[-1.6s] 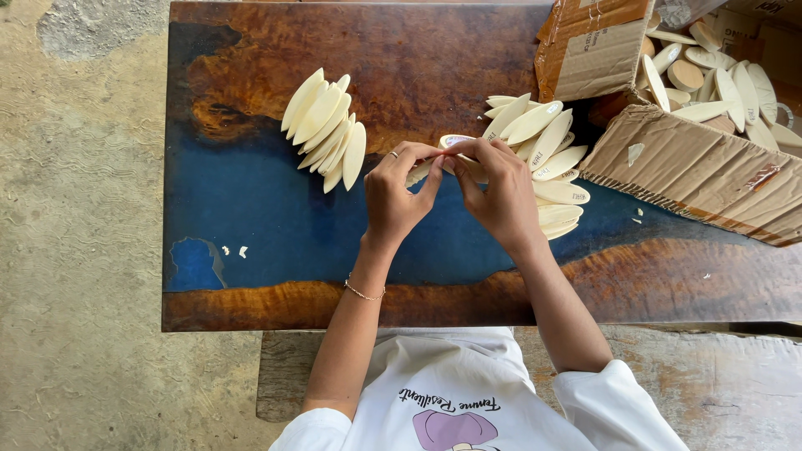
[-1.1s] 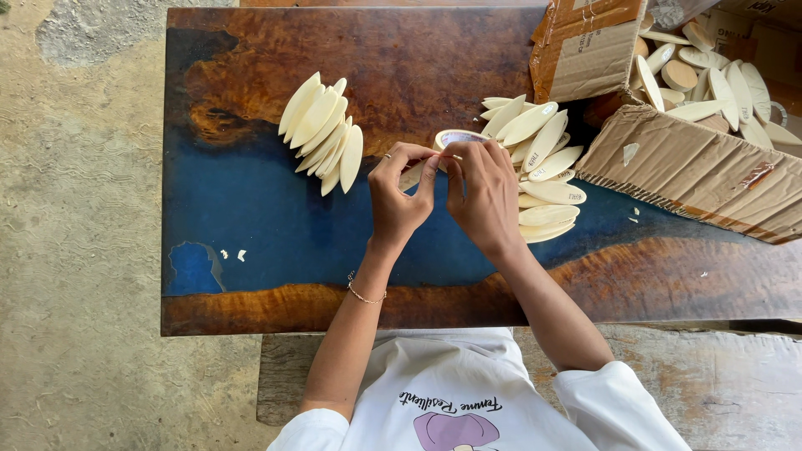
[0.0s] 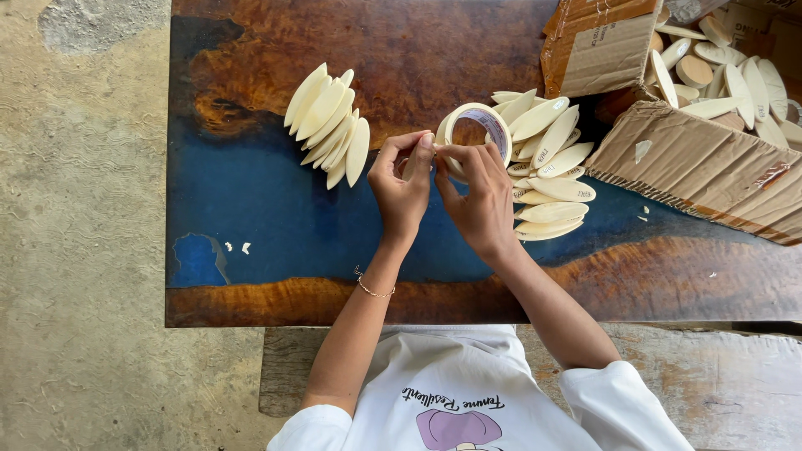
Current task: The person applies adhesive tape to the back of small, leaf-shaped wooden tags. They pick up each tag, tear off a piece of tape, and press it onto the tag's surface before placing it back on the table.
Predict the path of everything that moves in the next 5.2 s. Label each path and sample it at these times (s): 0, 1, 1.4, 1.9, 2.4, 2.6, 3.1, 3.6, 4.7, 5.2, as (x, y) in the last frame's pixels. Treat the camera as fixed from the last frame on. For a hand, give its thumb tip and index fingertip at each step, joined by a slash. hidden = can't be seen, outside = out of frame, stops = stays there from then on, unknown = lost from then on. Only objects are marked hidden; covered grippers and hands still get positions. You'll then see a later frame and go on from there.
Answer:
leaf-shaped wooden tag: hidden (412, 152) (435, 159) (433, 156) (453, 166) (453, 167) (454, 173) (457, 173) (462, 165) (431, 132)
left hand: (428, 136)/(429, 134) (406, 132)/(410, 117) (448, 150)/(435, 117) (446, 151)/(431, 115) (435, 148)/(448, 136) (451, 157)/(454, 147) (467, 174)/(460, 157) (468, 180)/(461, 155) (464, 169)/(462, 153) (434, 142)/(426, 129)
right hand: (444, 160)/(440, 151) (442, 162)/(447, 126) (460, 139)/(464, 115) (453, 144)/(455, 125) (470, 136)/(470, 126) (469, 136)/(470, 125) (465, 140)/(466, 127) (468, 137)/(469, 125) (465, 135)/(467, 128) (445, 160)/(446, 144)

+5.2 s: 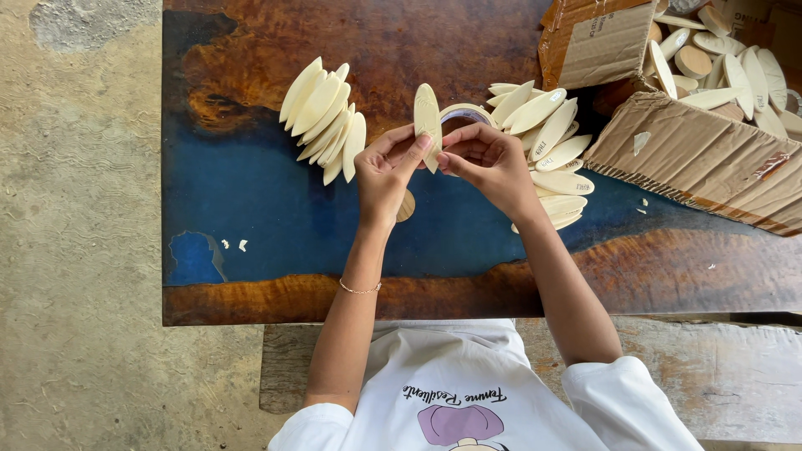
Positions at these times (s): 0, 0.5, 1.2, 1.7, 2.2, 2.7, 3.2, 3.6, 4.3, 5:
leaf-shaped wooden tag: (427, 127) (423, 129) (415, 138) (420, 145) (419, 149) (426, 157) (419, 141) (418, 134) (422, 133) (423, 126)
left hand: (431, 137)/(423, 124) (440, 143)/(429, 129) (443, 145)/(426, 133) (443, 147)/(426, 138) (442, 148)/(429, 143) (451, 155)/(438, 158) (441, 148)/(428, 147) (440, 146)/(428, 138) (441, 144)/(429, 135) (441, 141)/(434, 126)
right hand: (442, 155)/(443, 139) (442, 150)/(446, 135) (449, 138)/(456, 129) (454, 138)/(451, 134) (454, 137)/(453, 134) (462, 140)/(454, 143) (458, 141)/(455, 138) (449, 146)/(449, 136) (446, 148)/(451, 142) (452, 151)/(452, 150)

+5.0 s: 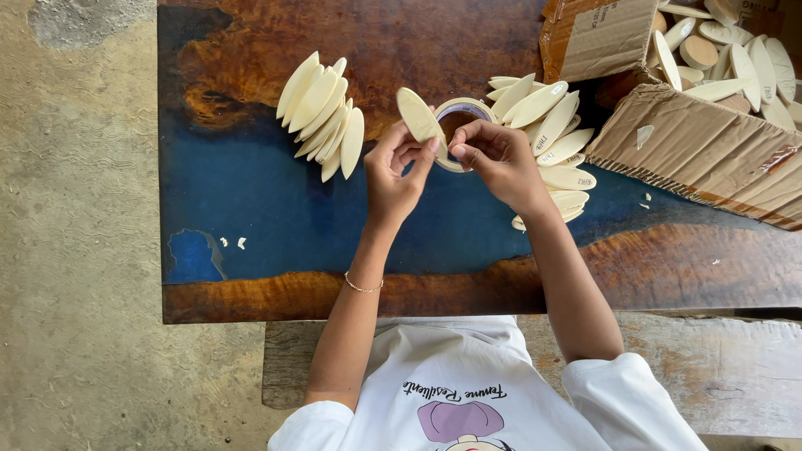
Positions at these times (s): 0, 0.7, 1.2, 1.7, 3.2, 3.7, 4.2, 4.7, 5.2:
leaf-shaped wooden tag: (421, 121) (425, 125) (438, 132) (430, 124) (422, 133) (412, 127) (414, 133) (410, 136) (418, 143)
left hand: (439, 137)/(432, 121) (441, 143)/(430, 126) (445, 145)/(440, 127) (442, 142)/(436, 121) (444, 144)/(431, 138) (435, 138)/(424, 134) (440, 140)/(423, 130) (439, 140)/(425, 133) (445, 148)/(432, 141)
right hand: (451, 147)/(451, 145) (442, 148)/(448, 142) (448, 158)/(452, 156) (452, 148)/(448, 152) (449, 138)/(446, 143) (451, 135)/(444, 137) (443, 140)/(440, 132) (440, 138)/(438, 136) (452, 140)/(441, 147)

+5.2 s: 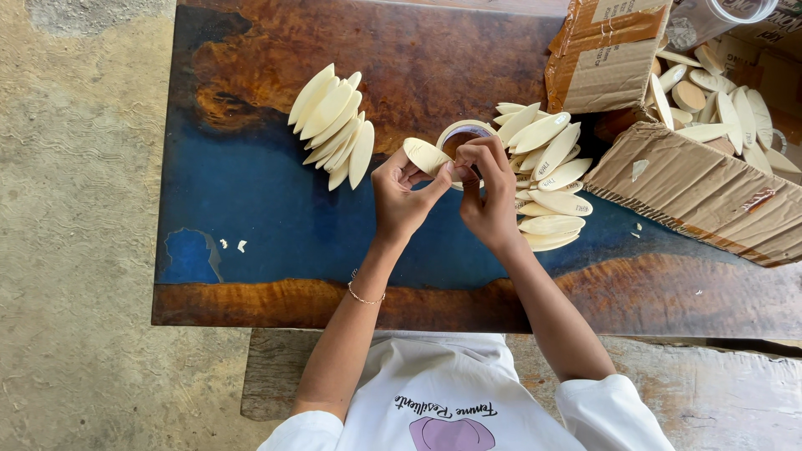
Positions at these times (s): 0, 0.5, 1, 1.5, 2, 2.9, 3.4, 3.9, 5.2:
leaf-shaped wooden tag: (430, 159) (407, 141) (418, 142) (424, 144) (412, 145) stops
left hand: (455, 166)/(442, 158) (435, 153)/(423, 148) (442, 150)/(430, 144) (453, 159)/(434, 145) (442, 152)/(426, 143) (435, 149)/(424, 133) (438, 151)/(427, 130) (437, 152)/(425, 132) (440, 156)/(432, 138)
right hand: (463, 159)/(454, 165) (462, 158)/(456, 165) (450, 161)/(457, 146) (454, 159)/(462, 149) (446, 167)/(445, 156) (440, 175)/(449, 158) (448, 175)/(455, 177) (454, 166)/(449, 163) (458, 164)/(455, 164)

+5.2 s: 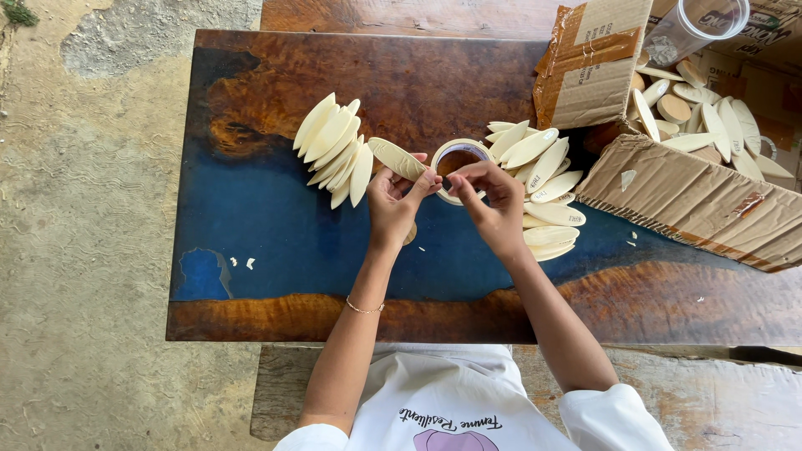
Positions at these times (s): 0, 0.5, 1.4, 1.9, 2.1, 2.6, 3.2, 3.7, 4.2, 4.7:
leaf-shaped wooden tag: (402, 162) (438, 160) (456, 161) (452, 165) (457, 161) (460, 162) (461, 182) (461, 188) (461, 188) (466, 181)
left hand: (434, 173)/(426, 157) (461, 190)/(449, 160) (466, 191)/(462, 172) (465, 193)/(458, 171) (467, 193)/(461, 165) (465, 191)/(457, 165) (461, 189)/(459, 179) (465, 195)/(462, 183) stops
right hand: (448, 181)/(446, 181) (451, 175)/(453, 172) (457, 170)/(462, 169) (455, 172)/(462, 175) (458, 167)/(464, 175) (466, 160)/(463, 166) (462, 162)/(461, 166) (458, 164)/(460, 170) (461, 164)/(461, 169) (469, 158)/(468, 160)

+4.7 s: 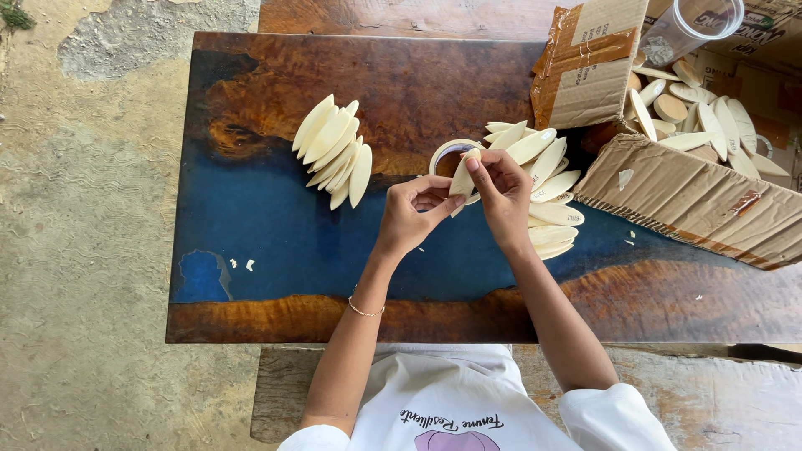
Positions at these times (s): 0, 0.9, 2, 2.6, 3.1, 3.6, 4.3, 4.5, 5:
roll of masking tape: (460, 172) (460, 172) (460, 172) (454, 167) (445, 158) (443, 165) (450, 169) (453, 169) (456, 175)
leaf-shaped wooden tag: (465, 182) (474, 175) (382, 148) (397, 161) (403, 165) (406, 170) (414, 175) (418, 175) (420, 178)
left hand: (466, 201)/(461, 183) (460, 190)/(465, 178) (385, 158)/(374, 150) (391, 156)/(391, 148) (421, 167)/(421, 151) (432, 171)/(426, 162) (442, 178)/(434, 170) (446, 179)/(438, 172) (448, 182)/(442, 174)
right hand: (468, 158)/(467, 160) (478, 150)/(477, 146) (465, 169)/(463, 151) (461, 172)/(462, 162) (442, 189)/(451, 170) (448, 175)/(450, 169) (453, 173)/(456, 165) (456, 175)/(459, 168) (469, 166)/(469, 166)

